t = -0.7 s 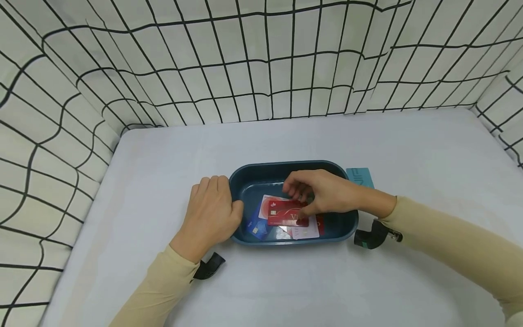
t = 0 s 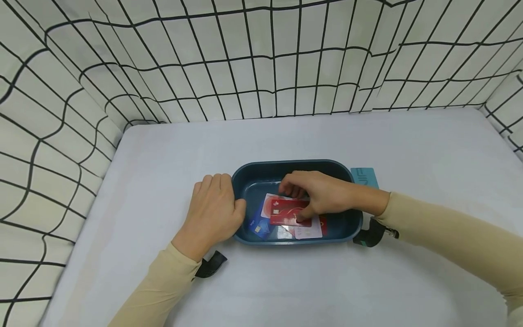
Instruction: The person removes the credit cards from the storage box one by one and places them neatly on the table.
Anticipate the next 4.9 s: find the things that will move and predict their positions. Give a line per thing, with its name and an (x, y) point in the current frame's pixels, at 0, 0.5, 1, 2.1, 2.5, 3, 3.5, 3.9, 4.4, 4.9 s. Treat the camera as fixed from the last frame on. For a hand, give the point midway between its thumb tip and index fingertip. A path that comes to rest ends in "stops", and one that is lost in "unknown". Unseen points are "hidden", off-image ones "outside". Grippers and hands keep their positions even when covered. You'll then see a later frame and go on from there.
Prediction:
red VIP card: (291, 213) (291, 212) (292, 211) (296, 210) (298, 214) (299, 216) (300, 215) stops

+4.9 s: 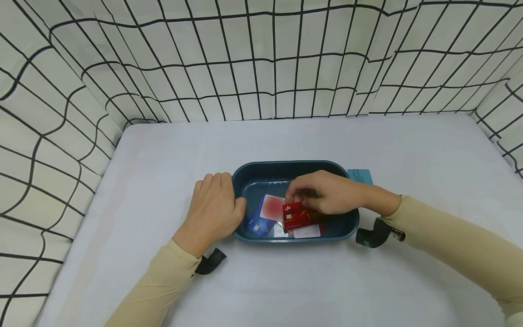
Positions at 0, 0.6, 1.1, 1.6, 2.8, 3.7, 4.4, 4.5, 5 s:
red VIP card: (302, 214) (307, 209) (311, 212) (316, 208) (330, 187) (344, 187) (362, 185) (365, 184) (376, 180)
right hand: (284, 203) (290, 199) (295, 201) (302, 198) (326, 174) (340, 171) (358, 169) (361, 169) (373, 167)

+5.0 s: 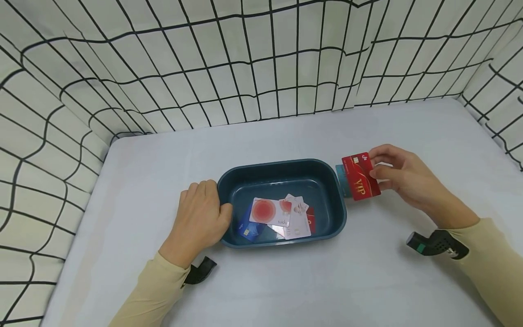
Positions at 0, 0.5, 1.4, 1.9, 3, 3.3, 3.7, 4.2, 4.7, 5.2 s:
red VIP card: (361, 175) (373, 173) (381, 172) stops
right hand: (357, 162) (369, 160) (375, 162) (375, 164) (374, 168) (374, 167) (369, 170) stops

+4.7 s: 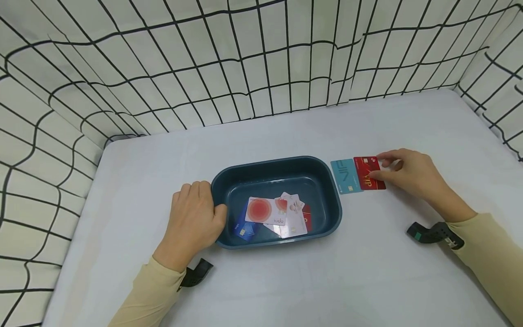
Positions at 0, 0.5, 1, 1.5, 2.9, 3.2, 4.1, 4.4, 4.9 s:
right hand: (363, 165) (364, 165) (365, 164) (367, 162) (275, 170) (267, 181) (253, 197) (252, 200) (253, 205)

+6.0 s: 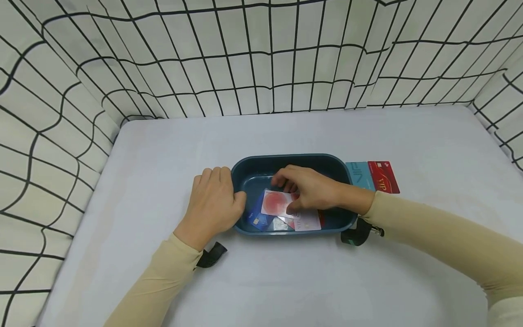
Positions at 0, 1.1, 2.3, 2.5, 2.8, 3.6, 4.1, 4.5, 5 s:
white card with red circles: (281, 204) (284, 208) (287, 212) (288, 212) (288, 212) (288, 214) (287, 210) stops

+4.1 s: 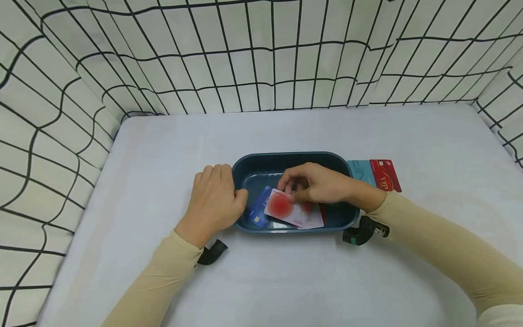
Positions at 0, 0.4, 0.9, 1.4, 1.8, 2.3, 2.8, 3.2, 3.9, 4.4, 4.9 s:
white card with red circles: (288, 208) (288, 207) (287, 205) (291, 204) (293, 204) (298, 202) (300, 201) (301, 200) (311, 194) (331, 184) (353, 177)
right hand: (274, 195) (274, 193) (275, 190) (280, 190) (283, 190) (286, 188) (289, 186) (292, 186) (305, 179) (325, 170) (349, 161)

